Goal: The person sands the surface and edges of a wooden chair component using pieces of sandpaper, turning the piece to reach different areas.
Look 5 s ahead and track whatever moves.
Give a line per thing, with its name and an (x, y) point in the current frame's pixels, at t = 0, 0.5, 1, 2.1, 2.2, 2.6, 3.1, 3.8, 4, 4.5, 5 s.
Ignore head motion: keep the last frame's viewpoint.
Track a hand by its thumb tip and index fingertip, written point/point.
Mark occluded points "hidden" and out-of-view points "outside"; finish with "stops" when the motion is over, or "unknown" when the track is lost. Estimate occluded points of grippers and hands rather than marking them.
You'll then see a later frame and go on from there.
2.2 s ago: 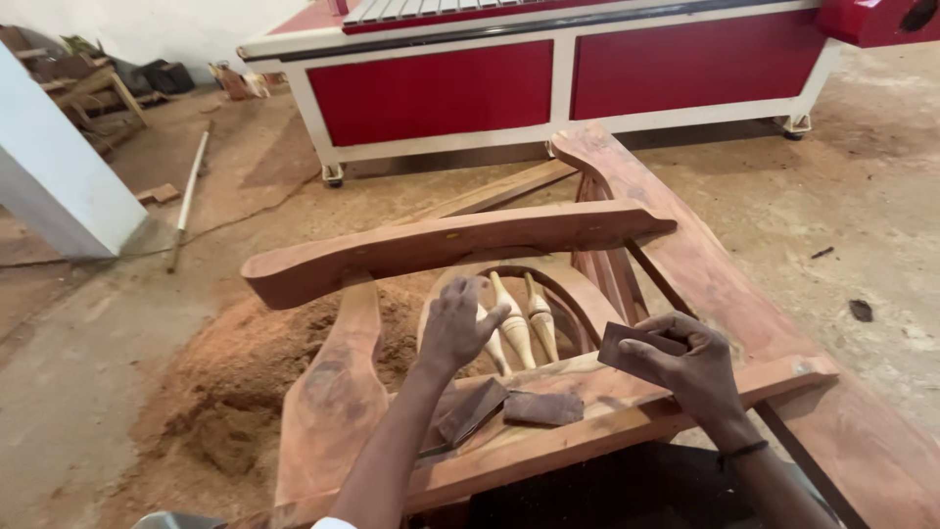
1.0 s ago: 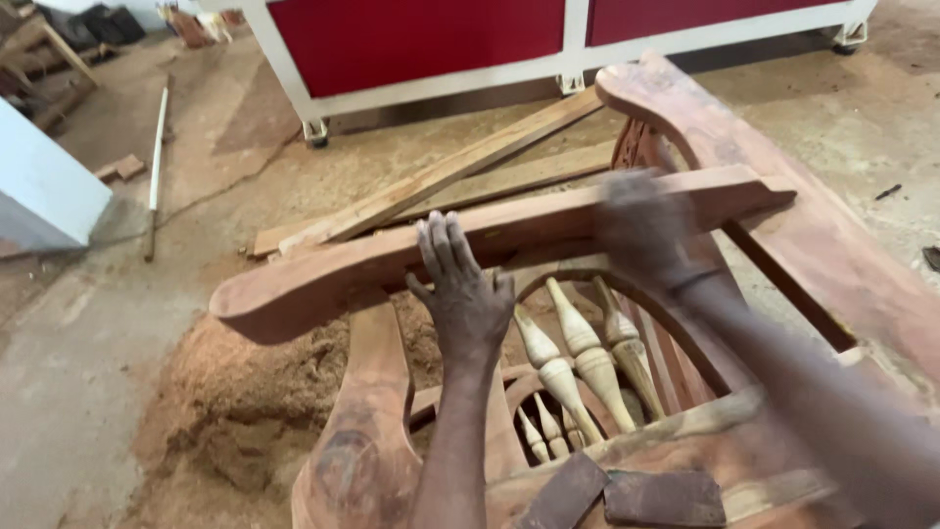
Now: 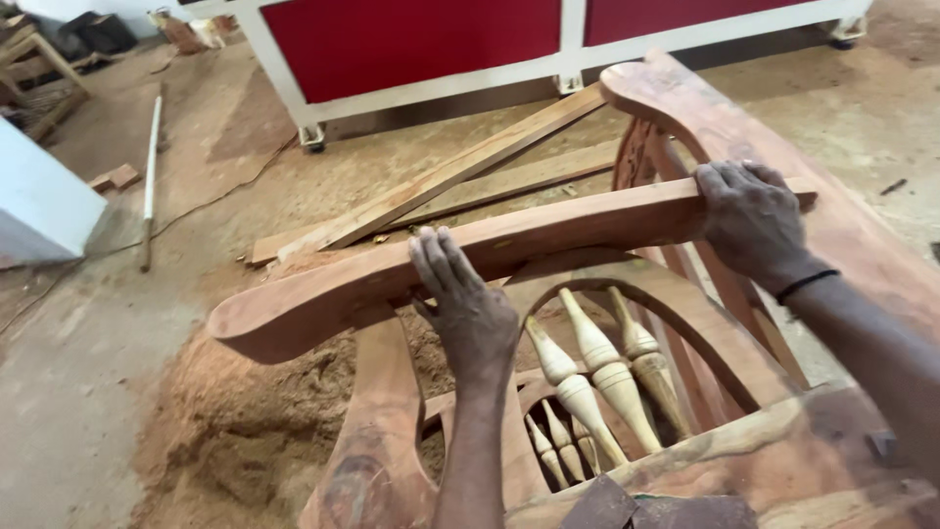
left hand: (482, 293)/(437, 234) (483, 292)/(444, 232) (482, 294)/(456, 228) (490, 287)/(462, 227) (482, 288)/(456, 220) (507, 279)/(457, 224) (501, 290)/(475, 226) (483, 295)/(467, 227) (501, 292)/(474, 228) (507, 290)/(470, 226) (481, 298)/(469, 224)
right hand: (663, 219)/(678, 176) (672, 212)/(673, 192) (596, 250)/(589, 205) (519, 272)/(498, 229) (583, 271)/(601, 204) (476, 249)/(478, 234) (670, 227)/(669, 202) (575, 248)/(564, 216) (536, 263)/(518, 227) (532, 252)/(521, 216) (732, 225)/(729, 179)

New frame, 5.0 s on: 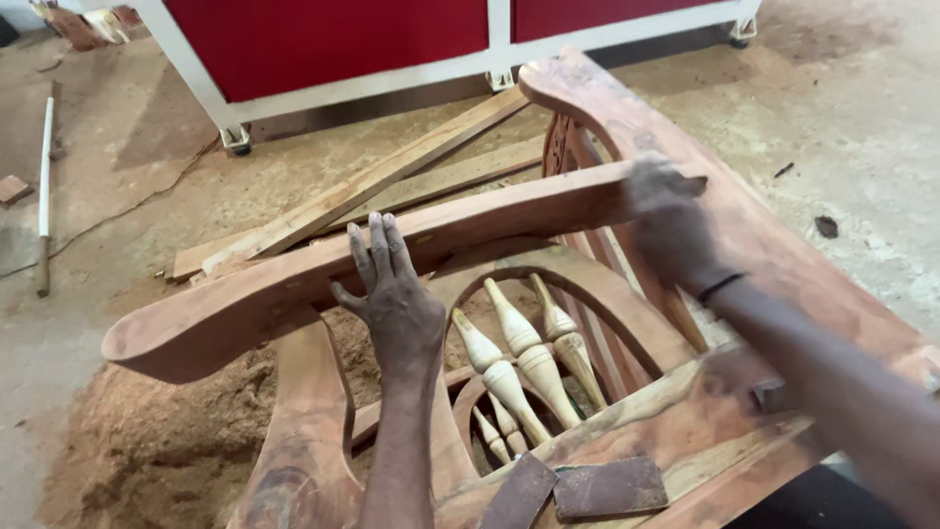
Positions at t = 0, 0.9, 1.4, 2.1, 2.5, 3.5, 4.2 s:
left hand: (405, 292)/(385, 218) (434, 276)/(381, 230) (413, 296)/(389, 226) (408, 291)/(386, 222) (410, 279)/(370, 219) (440, 270)/(373, 220) (428, 274)/(382, 218)
right hand: (639, 204)/(633, 161) (402, 258)/(392, 235) (539, 221)/(526, 193) (517, 253)/(524, 242) (587, 195)/(580, 162) (479, 249)/(477, 221) (481, 226)/(471, 193)

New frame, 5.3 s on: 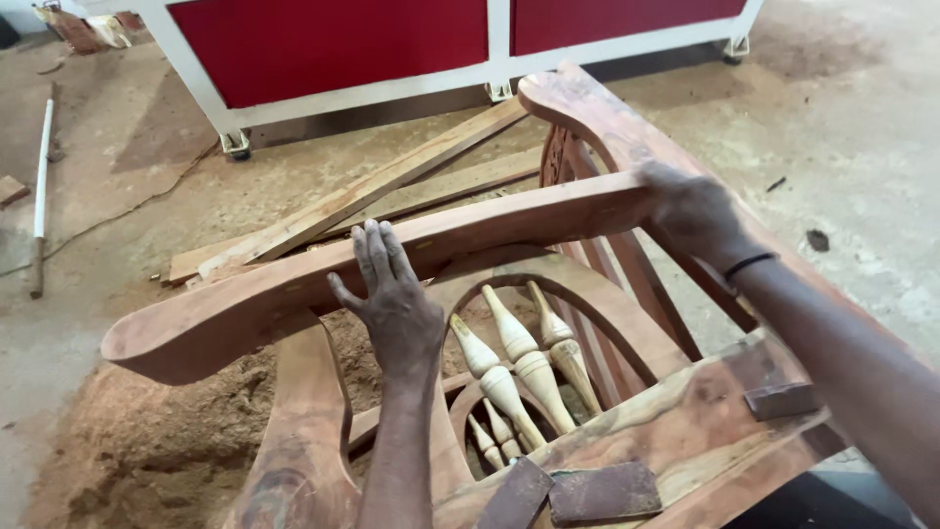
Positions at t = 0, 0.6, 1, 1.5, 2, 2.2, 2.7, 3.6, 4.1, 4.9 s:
small folded piece of brown sandpaper: hidden (641, 191) (650, 190) (484, 215) (519, 215) (466, 225) (551, 204) (645, 198) (499, 216) (562, 212)
left hand: (403, 290)/(379, 220) (406, 285)/(385, 218) (412, 285)/(386, 219) (419, 277)/(398, 207) (413, 285)/(387, 214) (419, 284)/(392, 214) (401, 286)/(375, 217) (401, 286)/(384, 215) (406, 289)/(388, 215) (407, 289)/(395, 215)
right hand: (650, 197)/(635, 166) (656, 184)/(648, 178) (664, 175)/(657, 175) (491, 213)/(500, 209) (519, 212)/(533, 206) (481, 220)/(480, 216) (550, 197)/(561, 193) (646, 191)/(649, 187) (499, 215)/(504, 209) (568, 203)/(571, 197)

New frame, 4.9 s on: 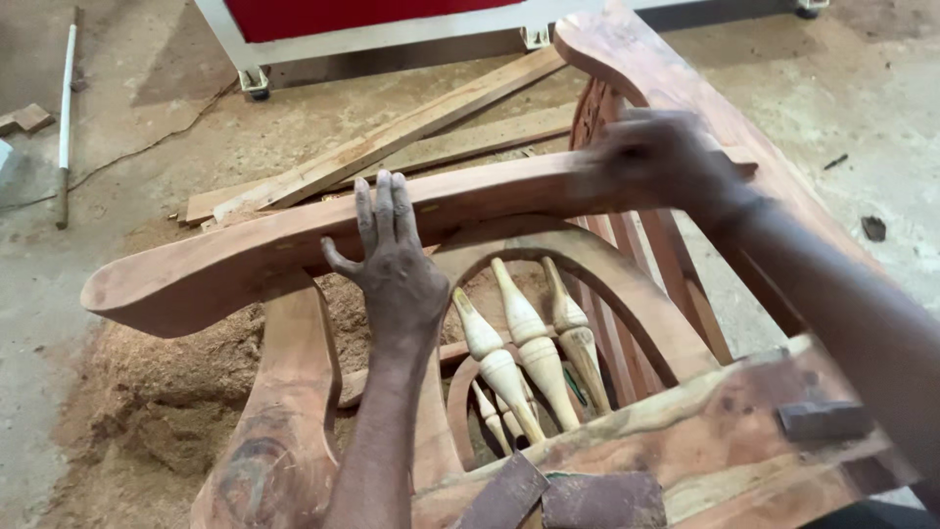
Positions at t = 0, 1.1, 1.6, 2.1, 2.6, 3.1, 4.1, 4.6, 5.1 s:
small folded piece of brown sandpaper: (587, 178) (504, 185) (645, 164) (558, 180) (435, 197) (614, 156) (435, 199) (741, 160) (758, 145)
left hand: (409, 258)/(396, 175) (432, 254)/(408, 167) (417, 262)/(401, 178) (418, 265)/(404, 175) (416, 256)/(400, 169) (404, 259)/(390, 168) (426, 257)/(403, 174) (480, 246)/(465, 171) (655, 192)/(646, 136)
right hand: (595, 167)/(600, 160) (504, 193)/(520, 173) (636, 163)/(641, 154) (570, 169)/(584, 173) (432, 199)/(441, 186) (623, 149)/(632, 146) (443, 198)/(452, 185) (751, 153)/(757, 142) (770, 138)/(775, 130)

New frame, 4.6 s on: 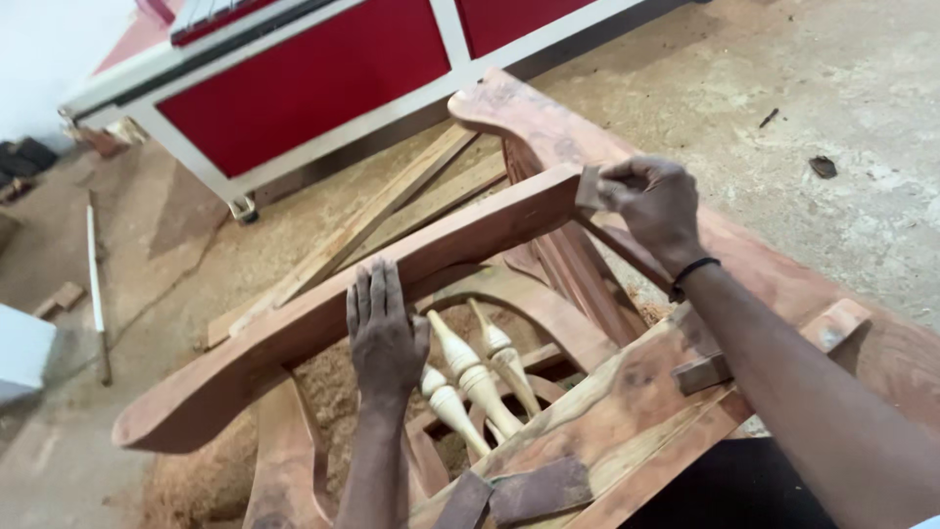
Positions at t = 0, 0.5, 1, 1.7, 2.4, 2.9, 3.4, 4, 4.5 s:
small folded piece of brown sandpaper: (595, 190) (604, 174) (649, 153) (585, 180) (583, 174) (580, 172) (587, 174) (590, 169) (571, 172)
left hand: (412, 319)/(379, 265) (546, 231)/(523, 190) (494, 236)/(457, 223) (560, 225)/(498, 219) (556, 228)/(493, 224) stops
right hand: (599, 183)/(602, 173) (609, 167)/(613, 159) (665, 136)/(666, 135) (591, 194)/(571, 169) (595, 183)/(573, 165) (590, 177)/(569, 164) (596, 179)/(574, 167) (602, 172)/(585, 167) (580, 181)/(570, 173)

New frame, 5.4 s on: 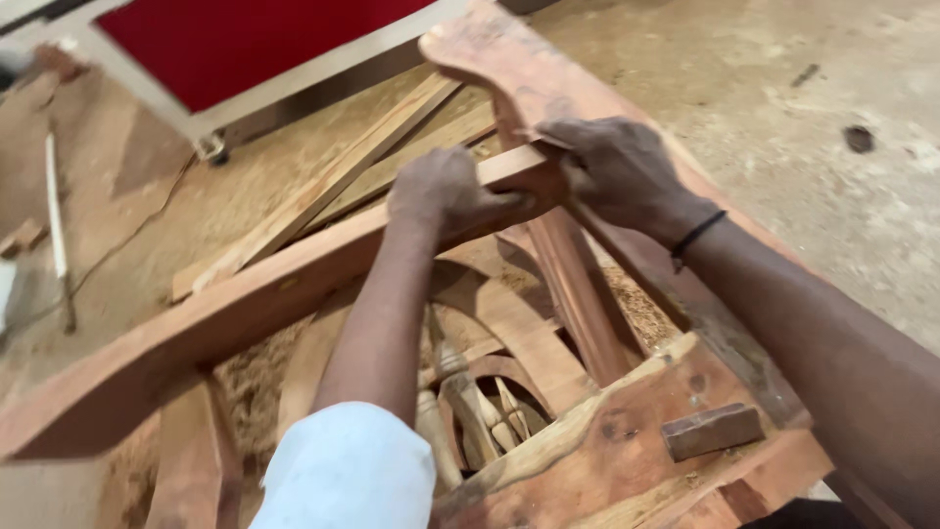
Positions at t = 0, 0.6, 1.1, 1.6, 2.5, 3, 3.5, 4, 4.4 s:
small folded piece of brown sandpaper: (549, 143) (567, 138) (558, 139) (588, 146) (552, 138) (569, 155) (555, 150) (578, 149) (571, 144)
right hand: (564, 151)/(533, 131) (580, 153)/(562, 139) (580, 154)/(548, 126) (596, 146)/(568, 137) (596, 153)/(547, 129) (586, 168)/(539, 133) (580, 165)/(543, 141) (588, 171)/(545, 145) (596, 169)/(549, 147)

